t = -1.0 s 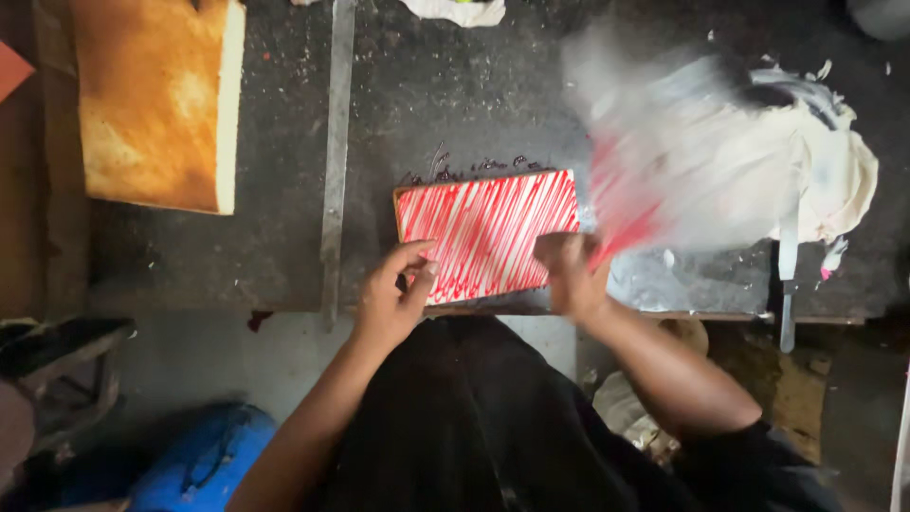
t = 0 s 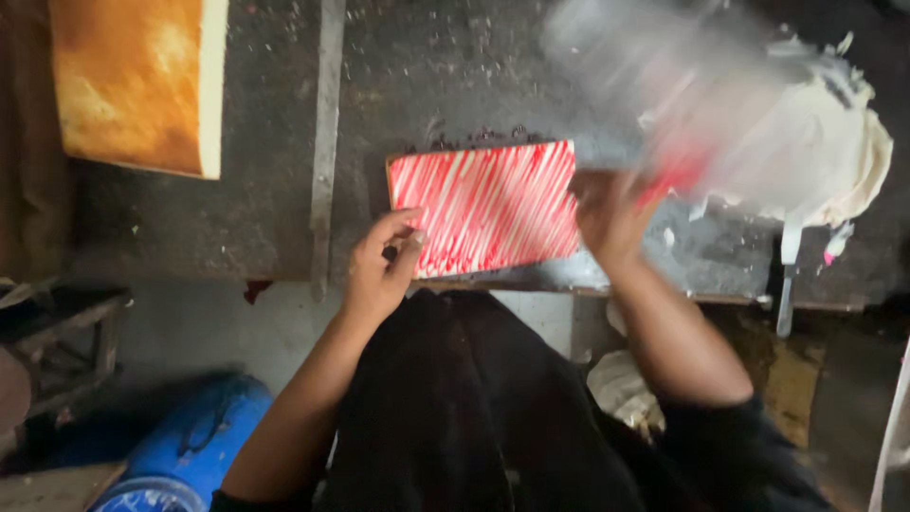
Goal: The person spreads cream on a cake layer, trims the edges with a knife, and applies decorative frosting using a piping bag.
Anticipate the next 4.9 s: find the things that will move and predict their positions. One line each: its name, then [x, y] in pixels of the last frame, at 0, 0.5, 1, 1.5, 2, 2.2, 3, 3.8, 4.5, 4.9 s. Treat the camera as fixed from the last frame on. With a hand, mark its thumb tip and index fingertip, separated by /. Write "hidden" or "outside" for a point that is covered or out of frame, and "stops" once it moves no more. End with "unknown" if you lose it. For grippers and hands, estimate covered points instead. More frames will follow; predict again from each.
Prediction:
clear piping bag with red icing: [682, 149] [655, 179] [763, 104] [693, 176] [561, 94] [557, 52] [521, 61] outside [666, 166] [626, 154]
left hand: [421, 236]/[416, 212] [426, 236]/[424, 212] [428, 240]/[423, 219] [418, 241]/[419, 216] [534, 202]/[510, 131] [555, 121]/[545, 106] [501, 94]/[500, 86] [460, 21]/[470, 68] [461, 250]/[442, 114] [348, 268]/[327, 220]
right hand: [586, 194]/[604, 162] [628, 161]/[610, 173] [617, 170]/[630, 153] [643, 185]/[617, 199] [504, 187]/[516, 206] [480, 180]/[473, 155] [470, 139]/[439, 107] [437, 168]/[442, 196] [542, 97]/[519, 153] [511, 121]/[497, 159]

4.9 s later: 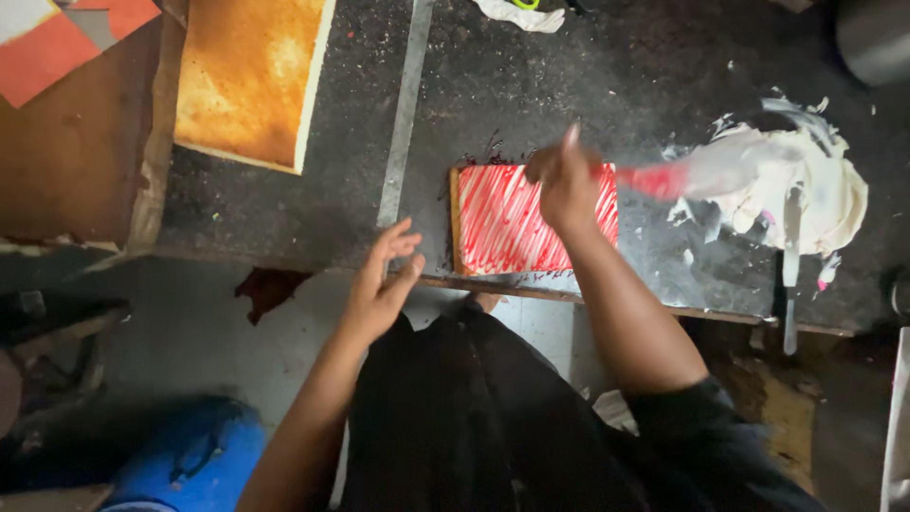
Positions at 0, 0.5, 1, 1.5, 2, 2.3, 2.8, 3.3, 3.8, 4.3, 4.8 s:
clear piping bag with red icing: [668, 179] [692, 216] [695, 255] [780, 224] [812, 219] [790, 234] [771, 248] [660, 242] [650, 274] [693, 218] [247, 7]
left hand: [422, 264]/[406, 221] [421, 259]/[409, 218] [441, 247]/[432, 213] [479, 253]/[475, 224] [491, 247]/[484, 219] [485, 250]/[476, 222] [402, 272]/[373, 256] [371, 258]/[353, 248] [373, 251]/[354, 234] [398, 253]/[383, 227] [290, 43]/[297, 45]
right hand: [575, 148]/[553, 182] [572, 172]/[556, 192] [611, 186]/[587, 212] [676, 175]/[649, 202] [698, 168]/[685, 177] [698, 174]/[660, 208] [730, 186]/[666, 219] [578, 203]/[565, 245] [580, 225]/[571, 256] [594, 178]/[578, 222] [383, 250]/[390, 180]

